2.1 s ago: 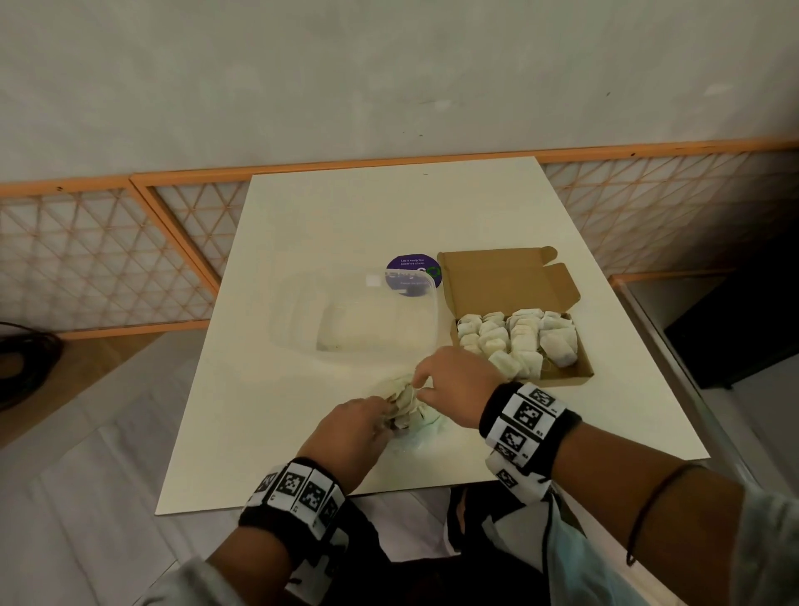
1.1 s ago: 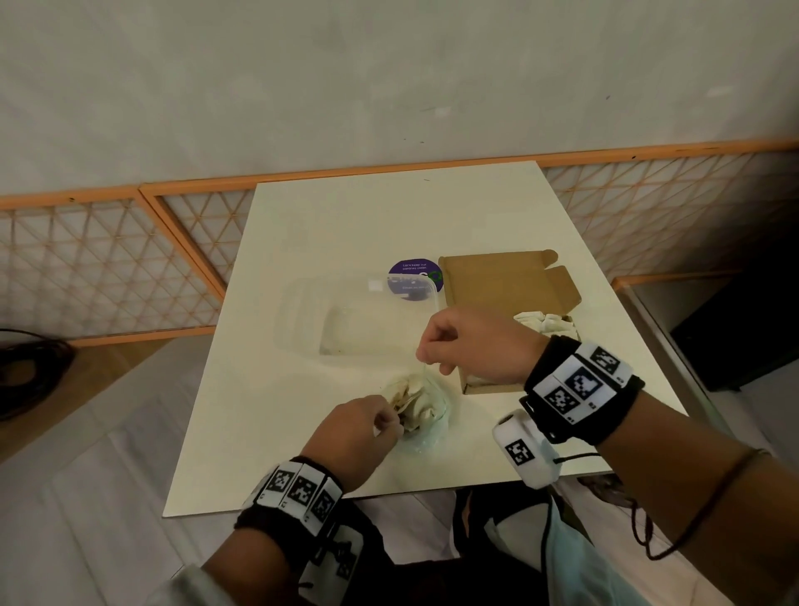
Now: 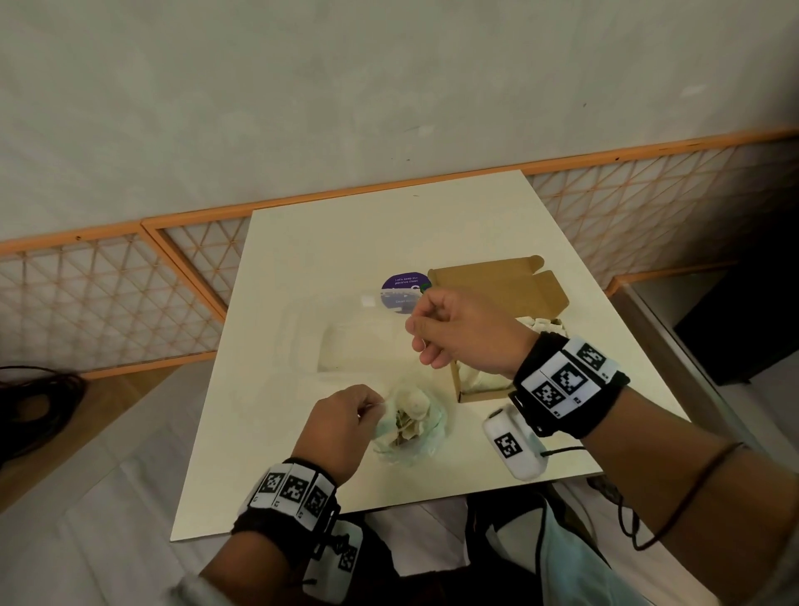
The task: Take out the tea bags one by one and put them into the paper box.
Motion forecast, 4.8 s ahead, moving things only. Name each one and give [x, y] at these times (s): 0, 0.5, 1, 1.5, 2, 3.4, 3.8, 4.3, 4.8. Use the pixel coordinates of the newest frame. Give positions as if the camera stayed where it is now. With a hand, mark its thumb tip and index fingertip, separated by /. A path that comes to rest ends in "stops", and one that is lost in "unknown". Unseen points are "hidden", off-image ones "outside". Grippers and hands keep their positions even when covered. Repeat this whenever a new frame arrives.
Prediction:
white tea bag: [411, 405] [382, 406] [394, 382] [390, 377] [340, 329] [394, 397] [393, 371] [428, 384] [454, 359]
left hand: [380, 404]/[384, 411] [378, 380]/[379, 391] [372, 355]/[367, 356] [384, 361]/[391, 363] [329, 309]/[334, 312] [396, 361]/[400, 387] [415, 370]/[404, 383] [419, 381]/[424, 384] [444, 349]/[440, 354]
right hand: [412, 321]/[417, 329] [385, 394]/[374, 350] [403, 378]/[397, 348] [400, 382]/[394, 366] [420, 395]/[415, 394] [405, 342]/[410, 351] [405, 343]/[410, 352] [408, 341]/[412, 344] [468, 337]/[464, 336]

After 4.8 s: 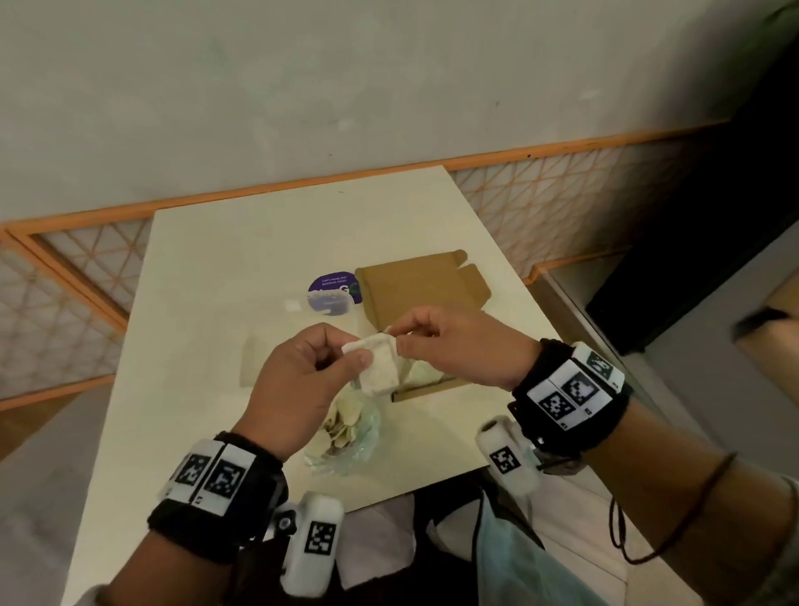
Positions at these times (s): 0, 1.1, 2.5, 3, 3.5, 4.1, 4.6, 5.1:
white tea bag: [377, 364] [495, 337] [474, 352] [474, 352] hidden hidden hidden hidden
white tea bag: hidden hidden hidden [329, 404] [333, 400] [340, 384] [363, 359] [370, 368]
left hand: [367, 354]/[363, 360] [335, 421]/[335, 422] [328, 445]/[331, 450] [335, 444]/[331, 455] [324, 392]/[329, 379] [309, 385]/[308, 391] [314, 406]/[319, 403] [319, 403]/[319, 363]
right hand: [391, 339]/[389, 338] [496, 334]/[503, 338] [354, 415]/[335, 406] [339, 381]/[353, 394] [334, 368]/[347, 380] [345, 350]/[361, 369] [366, 343]/[371, 341] [372, 354]/[363, 340]

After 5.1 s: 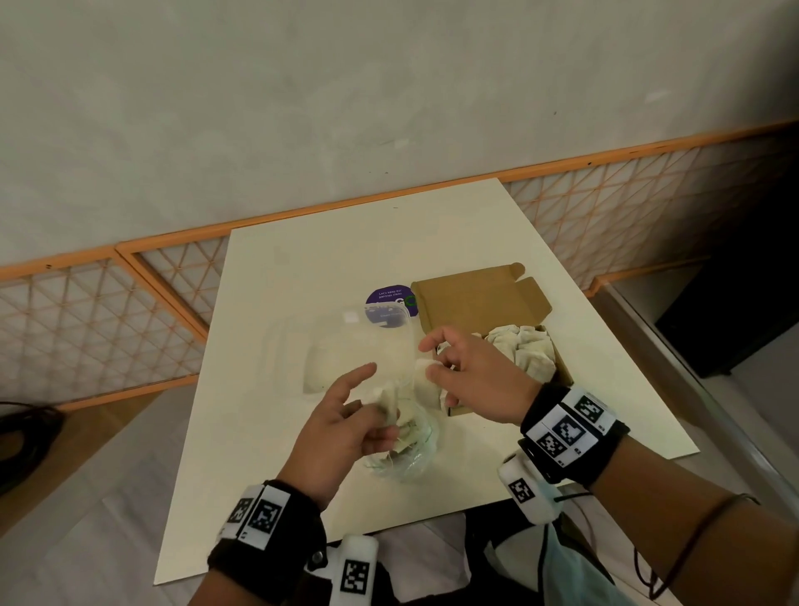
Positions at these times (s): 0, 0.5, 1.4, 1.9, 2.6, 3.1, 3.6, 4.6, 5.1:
white tea bag: [428, 381] [419, 378] [412, 399] [414, 385] [527, 373] [528, 377] hidden hidden hidden
white tea bag: hidden hidden hidden hidden hidden hidden [396, 419] [396, 372] [401, 370]
left hand: [380, 413]/[380, 374] [386, 388]/[391, 406] [405, 389]/[407, 392] [395, 377]/[385, 364] [407, 429]/[411, 417] [403, 430]/[400, 443] [382, 416]/[384, 419] [329, 380]/[337, 378] [346, 395]/[351, 401]
right hand: [430, 367]/[422, 353] [424, 359]/[422, 355] [410, 365]/[412, 369] [407, 389]/[407, 379] [518, 374]/[517, 360] [516, 377]/[527, 362] [399, 409]/[402, 393] [409, 380]/[418, 380] [411, 363]/[416, 349]

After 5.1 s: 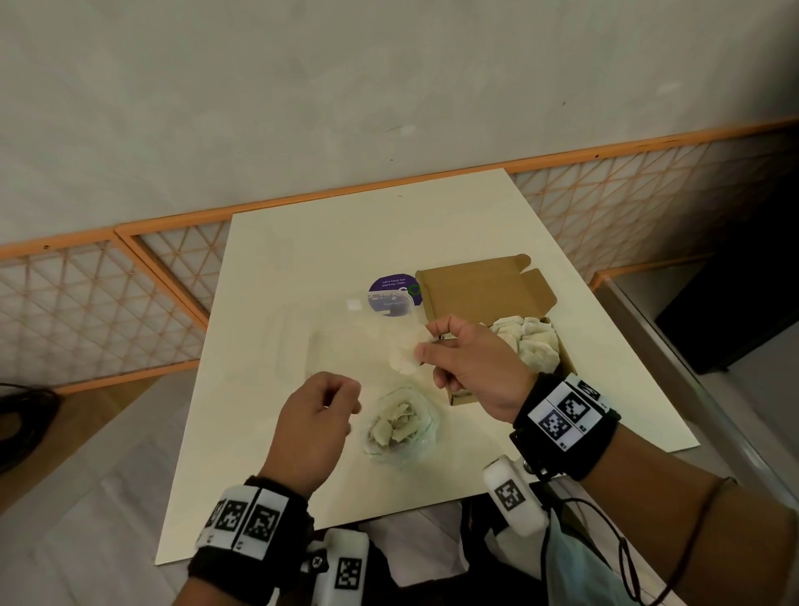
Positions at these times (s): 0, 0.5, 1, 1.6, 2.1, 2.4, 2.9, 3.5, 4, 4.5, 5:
white tea bag: [407, 357] [384, 369] [357, 407] [356, 432] [425, 365] [421, 379] [454, 412] [435, 390] [417, 384] [421, 391] [421, 403]
left hand: [351, 381]/[356, 387] [368, 363]/[371, 370] [344, 404]/[344, 419] [344, 425]/[344, 435] [407, 422]/[410, 425] [437, 403]/[440, 405] [437, 388]/[443, 393] [411, 376]/[413, 383] [397, 363]/[396, 368] [410, 391]/[413, 396] [418, 392]/[419, 398]
right hand: [418, 351]/[423, 336] [392, 358]/[401, 353] [400, 415]/[394, 401] [406, 356]/[408, 360] [409, 319]/[414, 325] [399, 323]/[402, 330] [435, 286]/[423, 288] [437, 324]/[428, 328] [414, 356]/[403, 357] [417, 357]/[401, 340] [419, 373]/[393, 318]

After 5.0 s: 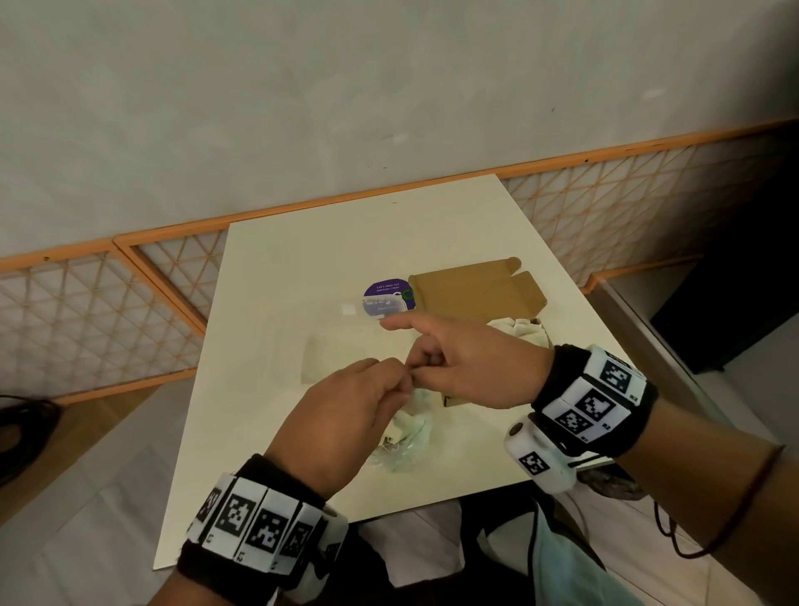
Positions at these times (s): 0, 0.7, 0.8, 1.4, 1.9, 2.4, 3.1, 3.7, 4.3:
white tea bag: [409, 402] [383, 391] [371, 384] [335, 400] [346, 405] [393, 386] [393, 391] [391, 412] [415, 403]
left hand: [406, 392]/[408, 398] [367, 375]/[370, 381] [357, 371]/[358, 379] [329, 378]/[332, 371] [334, 388]/[346, 387] [384, 370]/[380, 366] [404, 387]/[404, 377] [382, 399]/[401, 384] [403, 398]/[419, 340]
right hand: [408, 373]/[382, 321] [379, 360]/[365, 316] [379, 356]/[375, 329] [380, 424]/[394, 409] [408, 375]/[404, 370] [405, 386]/[396, 355] [401, 373]/[391, 353] [402, 402]/[383, 370] [400, 362]/[391, 345]

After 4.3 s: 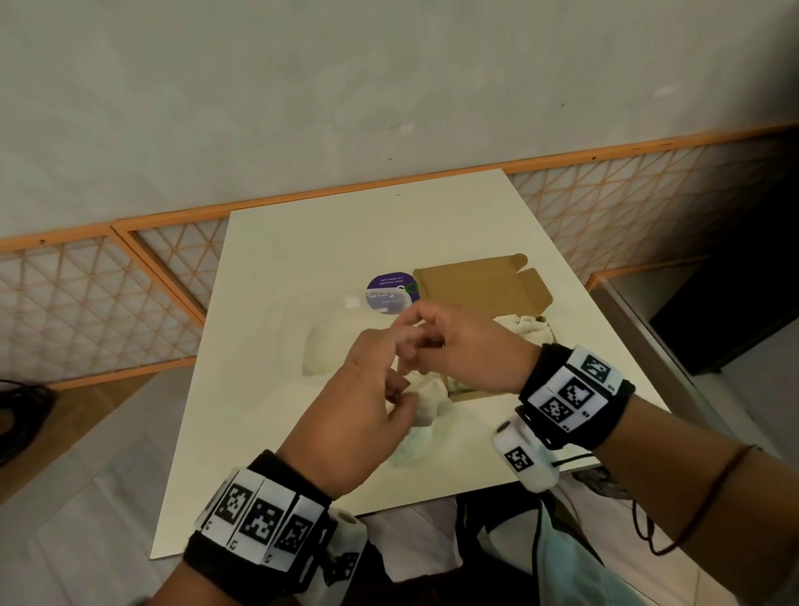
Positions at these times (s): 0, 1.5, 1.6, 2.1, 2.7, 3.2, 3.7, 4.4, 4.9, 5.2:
white tea bag: [426, 399] [439, 354] [466, 338] [534, 338] [535, 360] stops
white tea bag: hidden hidden hidden hidden hidden [382, 423] [383, 417] [392, 385] [383, 381] [380, 379]
left hand: [411, 393]/[430, 334] [398, 365]/[404, 344] [392, 377]/[398, 361] [387, 453]/[388, 441] [384, 438]/[385, 427] [372, 427]/[376, 422] [368, 423]/[367, 418] [382, 381]/[389, 359] [362, 374]/[373, 377] [360, 361]/[370, 364]
right hand: [408, 356]/[399, 339] [444, 362]/[449, 368] [472, 343]/[479, 351] [543, 338]/[552, 341] [541, 355]/[550, 351] [392, 421]/[404, 424] [393, 410]/[403, 418] [389, 366]/[392, 391] [410, 338]/[426, 361] [404, 323]/[397, 334]

